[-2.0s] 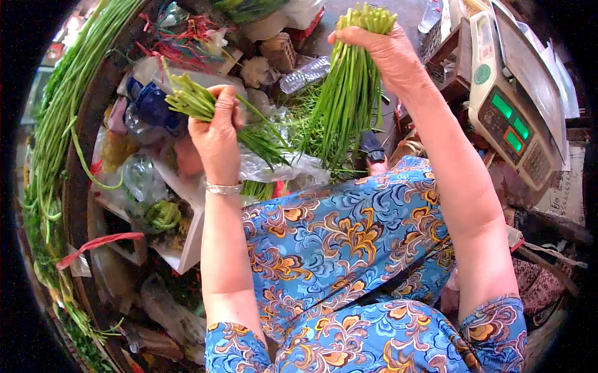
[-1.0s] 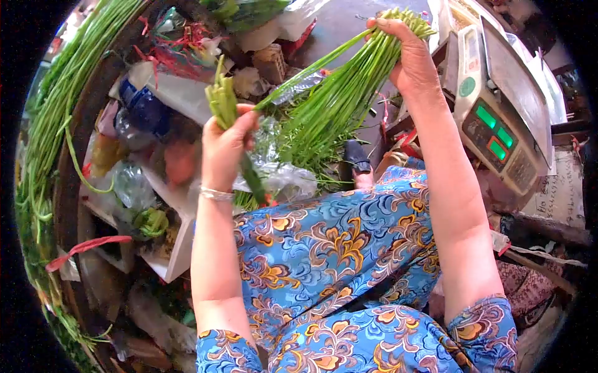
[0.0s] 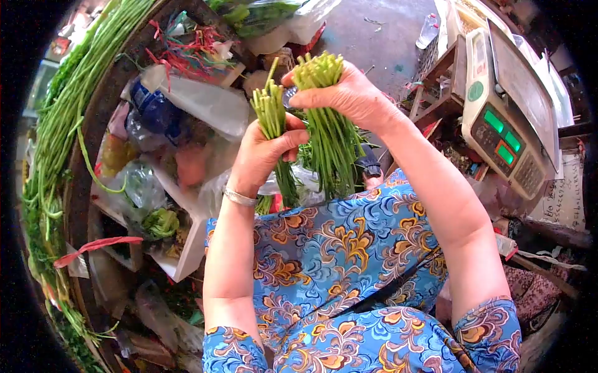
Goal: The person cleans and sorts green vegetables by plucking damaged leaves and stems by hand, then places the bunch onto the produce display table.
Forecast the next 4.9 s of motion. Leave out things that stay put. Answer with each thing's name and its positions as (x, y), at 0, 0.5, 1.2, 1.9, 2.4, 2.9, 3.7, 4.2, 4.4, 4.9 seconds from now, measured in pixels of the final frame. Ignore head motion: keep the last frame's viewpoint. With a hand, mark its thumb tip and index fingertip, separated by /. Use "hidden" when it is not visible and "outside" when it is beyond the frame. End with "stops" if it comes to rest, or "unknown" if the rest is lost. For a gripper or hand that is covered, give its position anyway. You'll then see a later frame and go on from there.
large bunch of green chives: (328, 126) (331, 125) (328, 127) (323, 125) (337, 107) (336, 105) (360, 96) (346, 99) (348, 97) (342, 109)
small bunch of green chives: (277, 138) (274, 140) (276, 142) (271, 136) (248, 138) (257, 142) (210, 130) (298, 132) (282, 128) (261, 140)
left hand: (305, 134)/(300, 127) (291, 118)/(297, 110) (289, 115)/(297, 114) (296, 123)/(295, 118) (259, 113)/(266, 110) (270, 116)/(277, 112) (224, 112)/(227, 108) (314, 131)/(312, 116) (291, 132)/(291, 122) (286, 124)/(284, 109)
right hand: (297, 102)/(293, 89) (307, 88)/(306, 81) (304, 93)/(300, 86) (295, 98)/(295, 91) (341, 56)/(332, 47) (347, 53)/(336, 45) (390, 35)/(383, 31) (355, 41)/(348, 38) (371, 34)/(367, 33) (321, 69)/(318, 57)

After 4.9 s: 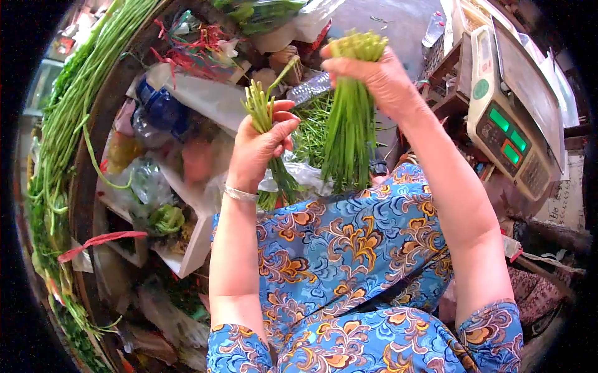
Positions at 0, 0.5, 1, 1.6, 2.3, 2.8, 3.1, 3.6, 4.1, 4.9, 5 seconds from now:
large bunch of green chives: (351, 107) (333, 127) (333, 123) (335, 123) (357, 93) (372, 90) (352, 101) (330, 132) (327, 125) (331, 139) (334, 138)
small bunch of green chives: (269, 138) (293, 141) (286, 137) (286, 139) (252, 136) (207, 129) (266, 131) (286, 137) hidden hidden hidden
left hand: (294, 122)/(292, 107) (312, 131)/(313, 115) (292, 114)/(304, 110) (293, 114)/(299, 112) (263, 111)/(269, 113) (212, 109)/(219, 112) (272, 103)/(289, 107) (293, 111)/(304, 120) (305, 118)/(312, 127) (314, 132)/(312, 147) (311, 128)/(315, 144)
right hand: (329, 67)/(327, 55) (297, 105)/(299, 96) (307, 90)/(302, 82) (310, 88)/(308, 81) (386, 34)/(376, 31) (412, 23)/(408, 25) (334, 63)/(334, 54) (297, 106)/(289, 91) (304, 100)/(295, 87) (295, 121)/(299, 113) (296, 116)/(301, 107)

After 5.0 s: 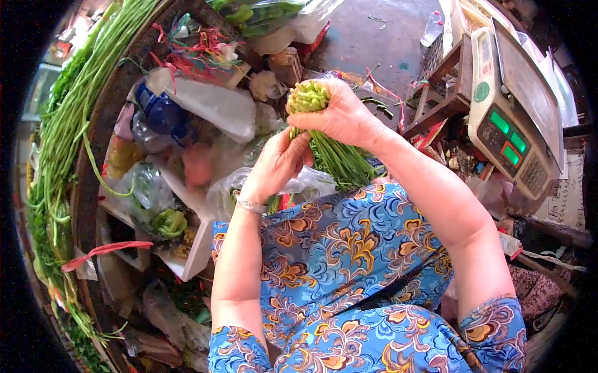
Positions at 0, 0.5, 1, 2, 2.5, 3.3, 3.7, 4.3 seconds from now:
large bunch of green chives: (329, 143) (365, 100) (388, 89) (348, 110) (350, 107) (359, 99) (343, 105) (296, 141)
left hand: (307, 132)/(311, 148) (265, 126)/(266, 127) (201, 128)/(209, 130) (295, 122)/(294, 119) (280, 129)/(284, 129) (263, 139)/(261, 122) (300, 137)/(315, 143) (231, 165)/(314, 153)
right hand: (291, 121)/(296, 112) (367, 40)/(371, 34) (404, 29)/(412, 25) (342, 62)/(343, 55) (355, 48)/(359, 44) (358, 45)/(363, 37) (323, 72)/(328, 61) (290, 232)/(276, 228)

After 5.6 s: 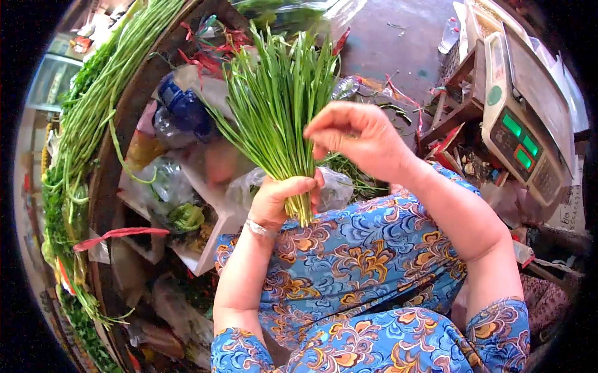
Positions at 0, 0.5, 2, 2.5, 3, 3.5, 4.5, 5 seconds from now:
large bunch of green chives: (280, 121) (301, 115) (319, 120) (289, 107) (300, 109) (294, 111) (303, 116) (291, 114)
left hand: (310, 182)/(316, 167) (338, 174)/(334, 163) (336, 178)/(332, 160) (315, 169)/(318, 160) (332, 173)/(330, 164) (322, 167)/(319, 159) (329, 175)/(327, 169) (302, 166)/(314, 154)
right hand: (314, 138)/(308, 135) (323, 127)/(322, 116) (316, 137)/(315, 128) (349, 72)/(348, 73) (323, 108)/(326, 89) (327, 123)/(328, 116) (339, 97)/(345, 95) (373, 78)/(372, 65)

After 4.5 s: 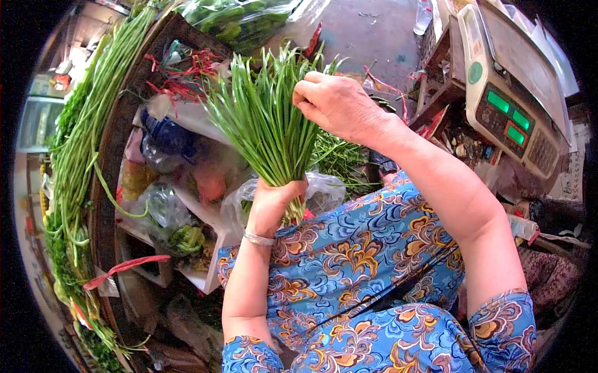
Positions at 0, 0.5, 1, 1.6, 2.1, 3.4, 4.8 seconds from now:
large bunch of green chives: (269, 129) (256, 130) (257, 126) (250, 131) (247, 130) (250, 121) (251, 126)
left hand: (304, 183)/(302, 178) (274, 181)/(286, 165) (278, 181)/(286, 166) (267, 174)/(277, 167) (265, 174)/(276, 172) (271, 176)/(277, 167) (278, 180)/(273, 163)
right hand: (300, 104)/(306, 100) (334, 77)/(331, 63) (298, 102)/(309, 107) (296, 107)/(297, 108) (297, 146)/(297, 141) (311, 104)/(313, 91) (319, 94)/(324, 84)

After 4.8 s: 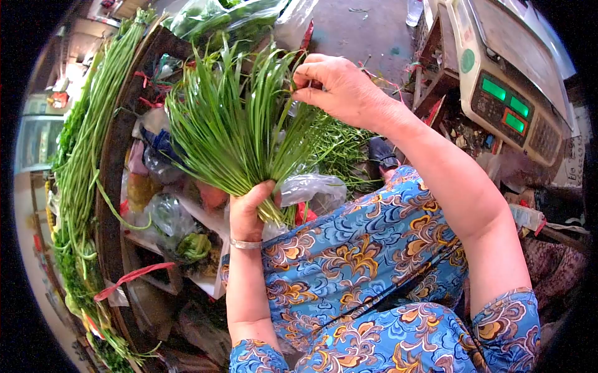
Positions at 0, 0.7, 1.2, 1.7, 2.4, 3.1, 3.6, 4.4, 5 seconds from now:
large bunch of green chives: (238, 132) (235, 134) (239, 132) (236, 134) (227, 133) (229, 134) (228, 136) (222, 137) (222, 138)
left hand: (269, 184)/(263, 168) (260, 183)/(258, 170) (266, 187)/(262, 168) (262, 188)/(258, 171) (250, 190)/(249, 175) (253, 189)/(251, 172) (255, 190)/(252, 176) (246, 183)/(244, 171) (248, 187)/(241, 170)
right hand: (300, 96)/(305, 85) (316, 59)/(316, 57) (308, 88)/(300, 85) (327, 40)/(323, 36) (335, 79)/(331, 79) (307, 100)/(300, 95) (307, 102)/(304, 97) (308, 107)/(302, 98) (325, 64)/(321, 58)

